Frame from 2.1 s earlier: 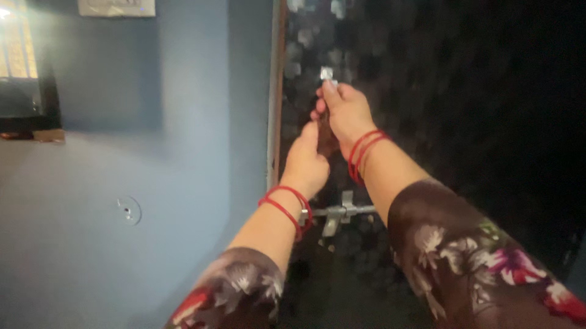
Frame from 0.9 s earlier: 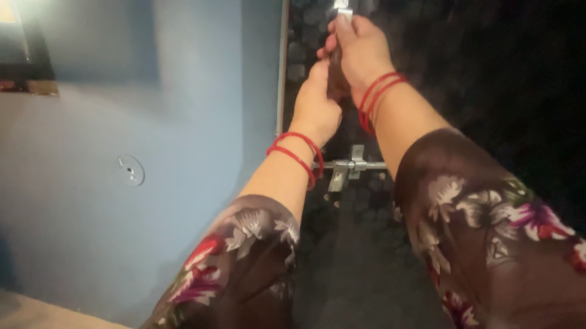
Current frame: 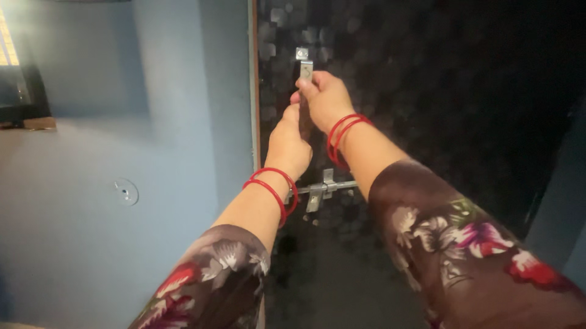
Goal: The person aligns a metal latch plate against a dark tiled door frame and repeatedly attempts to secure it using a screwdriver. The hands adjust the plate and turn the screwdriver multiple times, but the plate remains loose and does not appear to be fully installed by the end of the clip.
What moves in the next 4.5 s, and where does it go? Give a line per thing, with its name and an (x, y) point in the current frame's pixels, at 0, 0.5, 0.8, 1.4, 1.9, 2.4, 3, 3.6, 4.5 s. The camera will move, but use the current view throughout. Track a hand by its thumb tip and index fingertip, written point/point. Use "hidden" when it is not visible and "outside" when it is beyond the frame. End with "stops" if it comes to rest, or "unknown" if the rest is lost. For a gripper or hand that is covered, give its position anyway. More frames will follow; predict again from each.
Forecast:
black patterned door with metal handle: (407, 137) (387, 125) (373, 110) (373, 110) (373, 110) (373, 110) (406, 115) (410, 123) (405, 110)
left hand: (303, 135)/(306, 98) (305, 135)/(282, 88) (278, 143)/(281, 90) (197, 106)/(237, 110) (282, 158)/(276, 108) (231, 110)/(245, 109) (291, 120)/(286, 111) (303, 123)/(288, 100) (295, 76)/(299, 67)
right hand: (301, 81)/(298, 84) (304, 104)/(310, 84) (308, 142)/(297, 97) (334, 96)/(320, 100) (309, 145)/(295, 106) (319, 102)/(318, 98) (295, 109)/(297, 102) (300, 95)/(295, 95) (294, 95)/(294, 90)

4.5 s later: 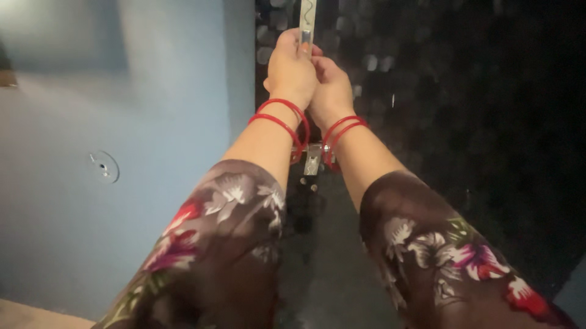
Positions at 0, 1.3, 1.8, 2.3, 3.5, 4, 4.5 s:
black patterned door with metal handle: (423, 99) (360, 58) (393, 73) (422, 94) (418, 58) (406, 29) (391, 22)
left hand: (303, 48)/(308, 37) (307, 67)/(304, 42) (301, 125)/(292, 68) (306, 185)/(306, 142) (307, 174)/(296, 124) (305, 165)/(296, 125) (314, 158)/(295, 127)
right hand: (301, 69)/(301, 63) (301, 74)/(298, 72) (303, 77)/(296, 72) (315, 61)/(310, 54) (298, 55)/(295, 41) (295, 52)/(297, 44) (293, 51)/(294, 42)

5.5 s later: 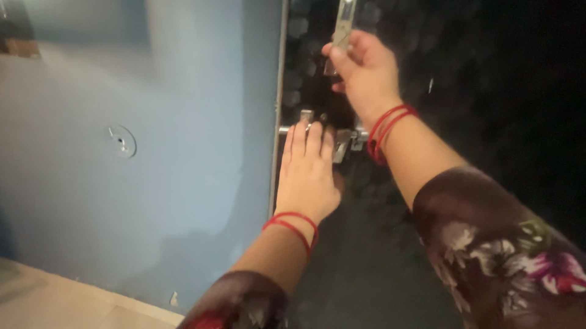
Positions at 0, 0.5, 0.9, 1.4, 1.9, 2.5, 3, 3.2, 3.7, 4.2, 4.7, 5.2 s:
black patterned door with metal handle: (458, 90) (454, 93) (455, 91) (457, 77) (454, 65) (452, 64) (455, 68) (457, 75) (463, 79) (458, 76) (460, 69) (458, 66)
left hand: (333, 174)/(329, 126) (338, 174)/(332, 123) (338, 170)/(331, 118) (328, 157)/(327, 117) (328, 165)/(323, 119) (328, 164)/(324, 121) (328, 166)/(325, 119) (330, 169)/(327, 118) (335, 169)/(331, 113) (330, 171)/(321, 116) (327, 170)/(318, 113) (325, 170)/(314, 117)

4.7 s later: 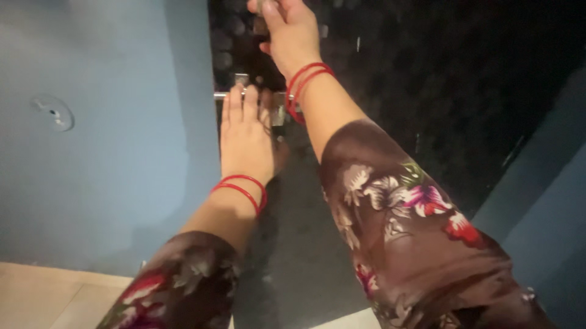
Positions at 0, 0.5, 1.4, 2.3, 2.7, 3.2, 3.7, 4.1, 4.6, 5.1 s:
black patterned door with metal handle: (388, 42) (387, 40) (394, 45) (408, 46) (399, 48) (391, 44) (387, 44) (397, 44) (405, 36) (407, 40)
left hand: (278, 142)/(264, 87) (276, 142)/(261, 91) (279, 144)/(267, 86) (290, 140)/(277, 86) (285, 143)/(274, 88) (277, 138)/(268, 89) (277, 138)/(268, 93) (280, 138)/(269, 90) (284, 140)/(270, 85) (289, 141)/(273, 86)
right hand: (266, 3)/(255, 2) (262, 9)/outside (257, 0)/(251, 2) outside (267, 9)/(262, 7) (271, 7)/(264, 5) (271, 8)/(264, 7) (269, 6)/(262, 4) outside outside

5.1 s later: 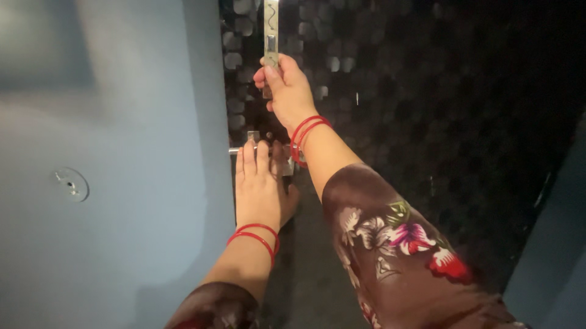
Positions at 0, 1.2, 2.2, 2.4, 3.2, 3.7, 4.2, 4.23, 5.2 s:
black patterned door with metal handle: (389, 96) (383, 94) (367, 91) (367, 93) (380, 100) (383, 96) (377, 83) (378, 83) (332, 76)
left hand: (291, 187)/(274, 139) (275, 176)/(268, 140) (278, 173)/(269, 141) (279, 184)/(268, 146) (290, 186)/(272, 140) (295, 181)/(274, 135) (289, 177)/(268, 133) (289, 177)/(268, 133) (269, 139)/(244, 98)
right hand: (267, 69)/(262, 63) (268, 71)/(262, 65) (272, 67)/(266, 65) (270, 71)/(264, 68) (272, 67)/(264, 60) (267, 64)/(263, 57) (268, 58)/(261, 50) (269, 57)/(261, 49) (258, 74)/(258, 57)

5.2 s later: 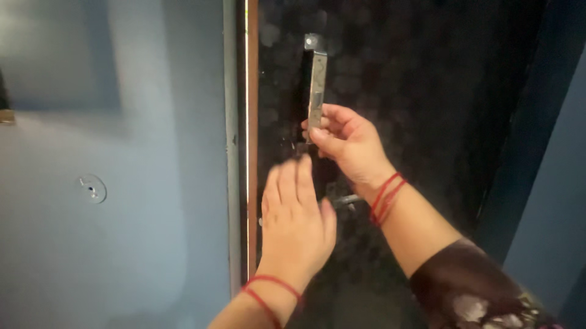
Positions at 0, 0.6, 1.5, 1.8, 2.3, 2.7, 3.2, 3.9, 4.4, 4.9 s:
black patterned door with metal handle: (398, 137) (418, 148) (423, 146) (405, 152) (392, 136) (390, 138) (415, 162) (430, 154) (426, 150) (424, 147)
left hand: (328, 202)/(304, 159) (324, 113)/(315, 81) (323, 119)/(317, 97) (306, 217)/(310, 173) (287, 251)/(305, 214) (294, 239)/(307, 209) (319, 218)/(315, 190) (317, 208)/(319, 185) (320, 228)/(310, 193) (308, 213)/(308, 188)
right hand: (313, 129)/(310, 110) (314, 126)/(320, 111) (315, 122)/(322, 111) (310, 124)/(312, 125) (310, 110)/(307, 104) (310, 114)/(313, 103) (324, 104)/(318, 108) (328, 95)/(322, 98) (311, 101)/(304, 102) (314, 105)/(307, 107)

